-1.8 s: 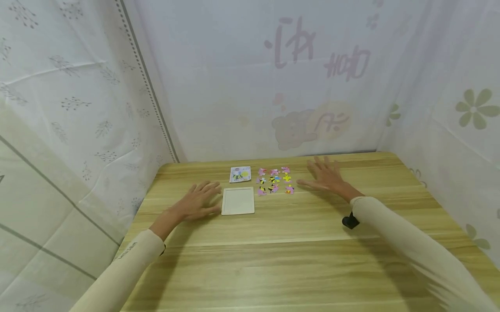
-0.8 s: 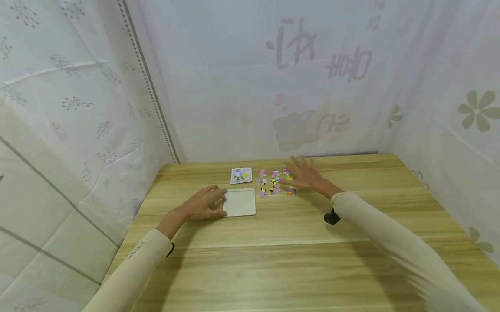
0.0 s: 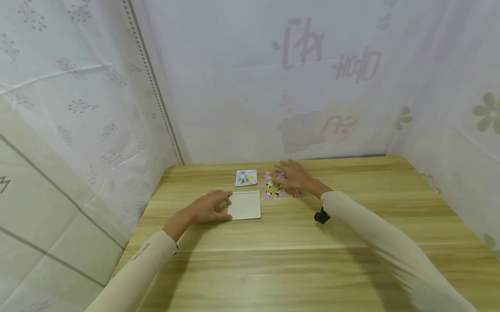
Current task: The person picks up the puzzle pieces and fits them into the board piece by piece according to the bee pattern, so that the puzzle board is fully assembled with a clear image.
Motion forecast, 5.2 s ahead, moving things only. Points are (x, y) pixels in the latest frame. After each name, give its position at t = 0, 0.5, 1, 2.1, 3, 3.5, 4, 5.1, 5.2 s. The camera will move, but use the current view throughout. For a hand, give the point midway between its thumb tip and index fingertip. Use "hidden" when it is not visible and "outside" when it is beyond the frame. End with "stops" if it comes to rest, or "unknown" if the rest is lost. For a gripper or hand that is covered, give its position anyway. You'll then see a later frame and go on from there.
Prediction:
pink corner puzzle piece: (268, 175) (268, 175) (267, 176) (262, 184) (243, 198) (238, 200) stops
right hand: (269, 174) (265, 174) (262, 177) (257, 184) (238, 197) (233, 200) (229, 200) (254, 183) (256, 182)

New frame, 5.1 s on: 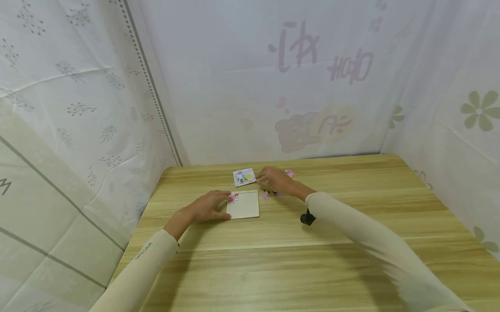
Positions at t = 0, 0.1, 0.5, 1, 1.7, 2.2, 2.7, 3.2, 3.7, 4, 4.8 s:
pink edge puzzle piece: (278, 175) (278, 175) (278, 175) (278, 176) (275, 175) (268, 179) (260, 186) (250, 192) (243, 196) stops
right hand: (252, 183) (254, 181) (267, 176) (273, 177) (268, 176) (263, 179) (255, 187) (246, 193) (240, 197) stops

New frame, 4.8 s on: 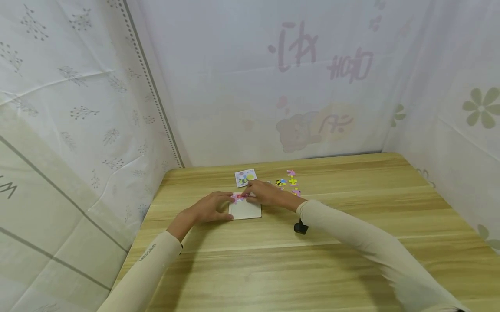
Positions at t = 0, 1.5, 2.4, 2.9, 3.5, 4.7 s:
pink corner puzzle piece with yellow tab: (291, 172) hidden (291, 175) (281, 179) (270, 184) (254, 197)
right hand: (238, 199) (281, 173) (285, 175) (277, 179) (265, 187) (248, 198)

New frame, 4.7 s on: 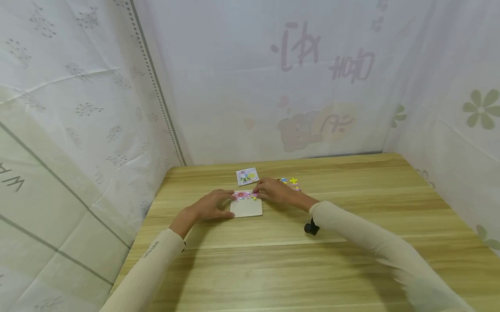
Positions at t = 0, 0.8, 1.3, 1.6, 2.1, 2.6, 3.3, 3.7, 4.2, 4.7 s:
pink and white puzzle piece with bee tail: hidden hidden (268, 181) (267, 182) (262, 184) (253, 191) (239, 201) stops
right hand: (249, 196) (249, 196) (260, 184) (261, 184) (256, 186) (246, 194) (235, 201) (231, 204) (231, 204) (250, 191)

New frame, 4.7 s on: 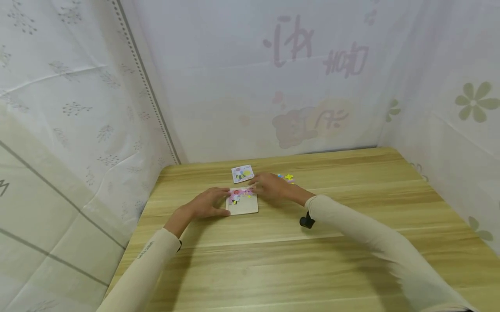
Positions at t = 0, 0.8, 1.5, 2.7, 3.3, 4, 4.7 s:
striped puzzle piece with blue patch: (277, 177) (277, 176) (272, 174) (267, 180) (258, 188) (248, 197) (242, 200)
right hand: (245, 189) (271, 178) (269, 172) (263, 180) (254, 189) (244, 197) (238, 201)

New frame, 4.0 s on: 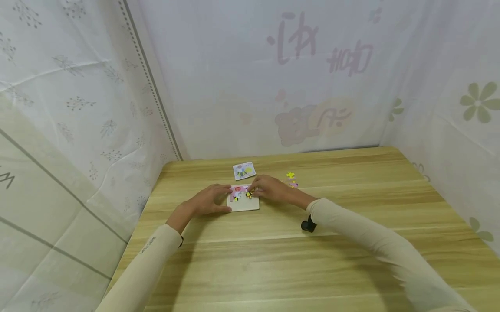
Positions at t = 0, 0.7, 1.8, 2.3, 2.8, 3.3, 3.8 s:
right hand: (245, 195) (240, 198) (244, 194) (262, 184) (276, 178) (283, 176) (281, 174)

